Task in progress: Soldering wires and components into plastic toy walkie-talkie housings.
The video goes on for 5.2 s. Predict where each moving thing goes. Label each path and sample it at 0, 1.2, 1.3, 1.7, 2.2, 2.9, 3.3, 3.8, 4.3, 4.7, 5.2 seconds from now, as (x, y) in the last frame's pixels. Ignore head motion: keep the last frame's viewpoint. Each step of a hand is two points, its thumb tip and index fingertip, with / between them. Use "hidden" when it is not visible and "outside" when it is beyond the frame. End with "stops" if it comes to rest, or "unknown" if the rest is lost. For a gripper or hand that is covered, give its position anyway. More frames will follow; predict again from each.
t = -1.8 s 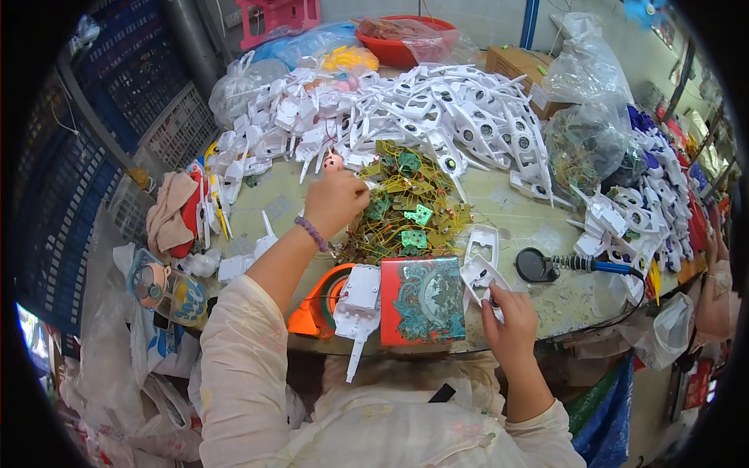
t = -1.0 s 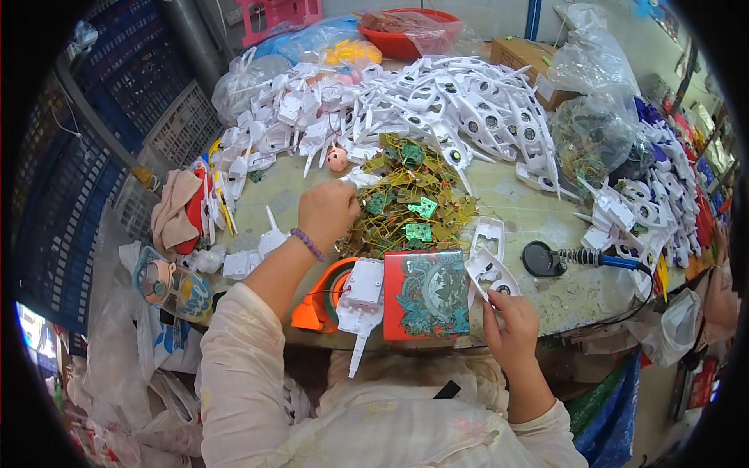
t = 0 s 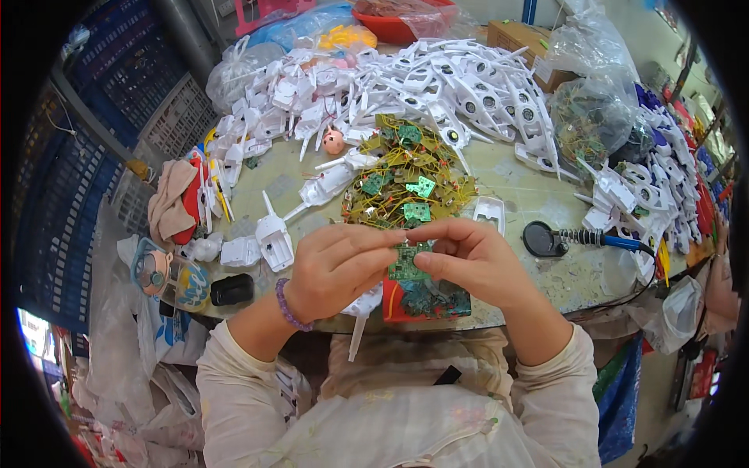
green circuit board with yellow wires: (411, 261) (421, 267) (423, 266) (423, 268) (423, 268) (423, 268) (423, 268) (423, 268) (423, 272) (424, 276) (424, 281)
white walkie-talkie back housing with battery box: (364, 303) (340, 282) (321, 273) (358, 319) (354, 288) (358, 262) stops
left hand: (385, 260)/(389, 254) (311, 267)/(316, 255) (300, 262)/(306, 240) (322, 272)/(332, 228) (344, 271)/(347, 266) (384, 284)/(386, 270) (378, 279)/(384, 276) (382, 274)/(382, 270) (388, 290)/(386, 281) (390, 292)/(392, 284) (389, 292)/(392, 286)
right hand: (419, 261)/(407, 241) (452, 268)/(449, 247) (454, 273)/(450, 253) (400, 355)/(374, 318) (377, 352)/(366, 341) (412, 277)/(397, 259) (410, 275)/(405, 263) (406, 346)/(398, 329) (417, 290)/(415, 278) stops

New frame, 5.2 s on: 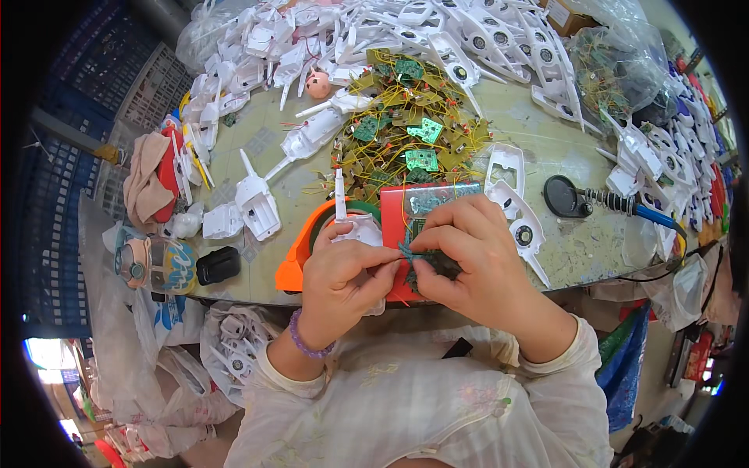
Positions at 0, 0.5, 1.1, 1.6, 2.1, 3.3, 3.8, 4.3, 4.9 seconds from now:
green circuit board with yellow wires: (435, 255) (439, 260) (438, 239) (438, 239) (438, 239) (434, 234) stops
blue and black soldering iron: (634, 208) (634, 208) (634, 208) (633, 207) (655, 226) (543, 329) (523, 324) (514, 320) (511, 322)
left hand: (391, 263)/(394, 257) (394, 271)/(398, 261) (391, 284)/(394, 267) (399, 280)/(398, 271) (403, 271)/(401, 264) (410, 271)/(405, 269) stops
right hand: (422, 264)/(425, 249) (425, 270)/(424, 250) (472, 245)/(474, 216) (651, 211)/(663, 212) (658, 219)/(654, 214) (570, 389)/(579, 353) (550, 391)/(559, 352) (529, 391)/(552, 347) (532, 386)/(546, 352)

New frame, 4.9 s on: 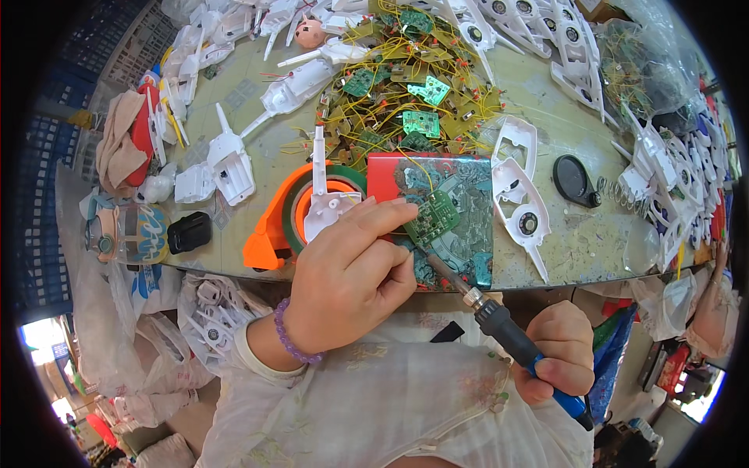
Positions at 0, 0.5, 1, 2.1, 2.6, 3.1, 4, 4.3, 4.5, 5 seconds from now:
blue and black soldering iron: (514, 339) (507, 343) (505, 343) (562, 280) (567, 269) (454, 154) (457, 162) (460, 162) (482, 156) (535, 222)
left hand: (400, 256)/(392, 256) (399, 255)/(393, 257) (401, 257)/(392, 258) (387, 259)/(387, 251) (383, 293)/(390, 280) (383, 291)/(384, 282) (388, 251)/(387, 253) stops
right hand: (522, 402)/(543, 366) (501, 406)/(532, 374) (499, 405)/(530, 376) (579, 336)/(592, 305) (585, 325)/(589, 289) (445, 227)/(444, 201) (438, 234)/(444, 201) (439, 236)/(446, 203) (458, 246)/(466, 194) (511, 321)/(523, 249)

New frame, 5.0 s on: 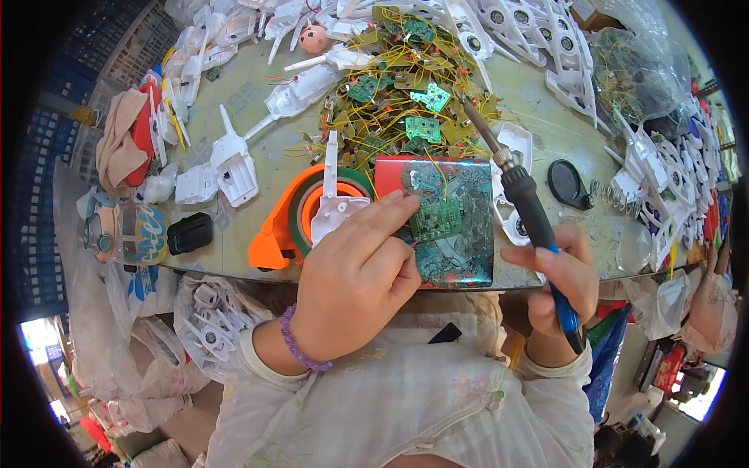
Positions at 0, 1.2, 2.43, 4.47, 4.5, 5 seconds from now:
green circuit board with yellow wires: (437, 218) (437, 218) (435, 217) (369, 216) (368, 216) (365, 257)
white walkie-talkie back housing with battery box: (336, 218) (336, 218) (336, 218) (349, 249) (349, 248) (349, 219)
blue and black soldering iron: (535, 219) (529, 317) (526, 312) (640, 213) stops
left hand: (399, 251)/(397, 253) (405, 261)/(397, 256) (404, 263)/(398, 253) (365, 244)/(373, 178) (360, 246)/(364, 179) (339, 289)/(350, 237)
right hand: (514, 314)/(523, 246) (547, 368)/(544, 340) (543, 373)/(543, 337) (617, 229)/(629, 233) (607, 241)/(621, 243) (448, 240)/(444, 203)

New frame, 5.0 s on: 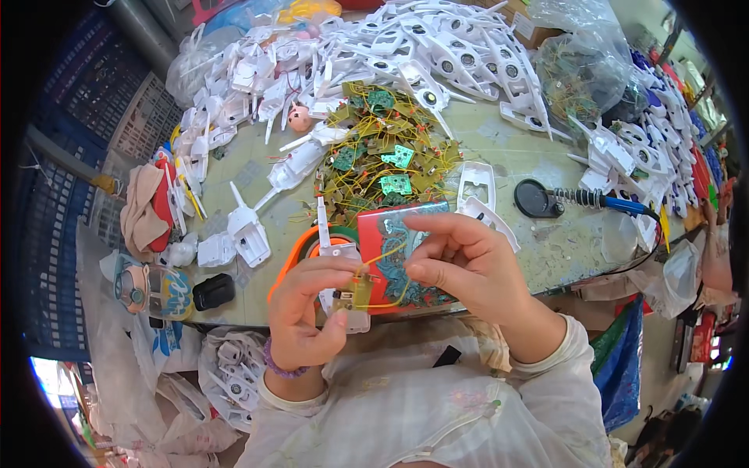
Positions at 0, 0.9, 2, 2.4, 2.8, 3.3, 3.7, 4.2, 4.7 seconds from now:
green circuit board with yellow wires: (357, 290) (392, 277) hidden hidden hidden hidden (349, 260) (348, 260) hidden
white walkie-talkie front housing with speaker: (491, 222) (491, 222) (416, 277) (419, 277) stops
blue and black soldering iron: (602, 201) (602, 201) (602, 201) (604, 198) (649, 218) (524, 320) (506, 313) (499, 316) (501, 309)
left hand: (339, 316)/(340, 273) (377, 311)/(387, 300) (394, 282)/(394, 275) (393, 278)/(392, 275) (396, 282)/(395, 280) (397, 289)/(395, 285) stops
right hand: (415, 265)/(406, 238) (427, 313)/(423, 300) (512, 261)/(511, 253) (636, 204)/(641, 200) (674, 226)/(679, 226) (586, 389)/(576, 341) (565, 380)/(557, 335) (562, 379)/(551, 341) (572, 363)/(553, 329)

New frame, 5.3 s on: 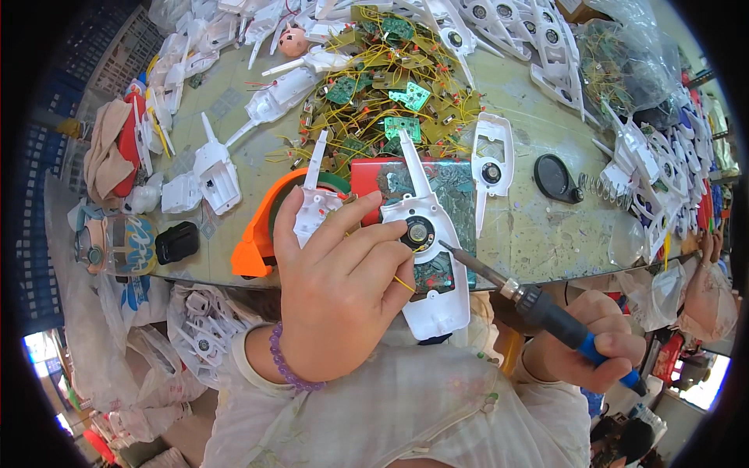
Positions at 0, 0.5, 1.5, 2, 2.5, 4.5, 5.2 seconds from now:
white walkie-talkie back housing with battery box: (317, 212) (320, 202) (322, 208) (321, 209) (322, 210) (330, 204) (320, 221)
blue and black soldering iron: (562, 324) (577, 308) (559, 323) (541, 324) (536, 324) (651, 275) (628, 203)
left hand: (396, 261)/(394, 258) (348, 250)/(368, 218) (399, 264)/(393, 271) (397, 268)/(394, 269) (396, 272)/(392, 277) (398, 268)/(392, 252) (329, 265)/(321, 253)
right hand: (614, 384)/(599, 345) (632, 339)/(605, 320) (597, 385)/(593, 339) (589, 384)/(574, 341) (584, 385)/(571, 344) (664, 324)/(655, 306) (619, 225)/(617, 223)

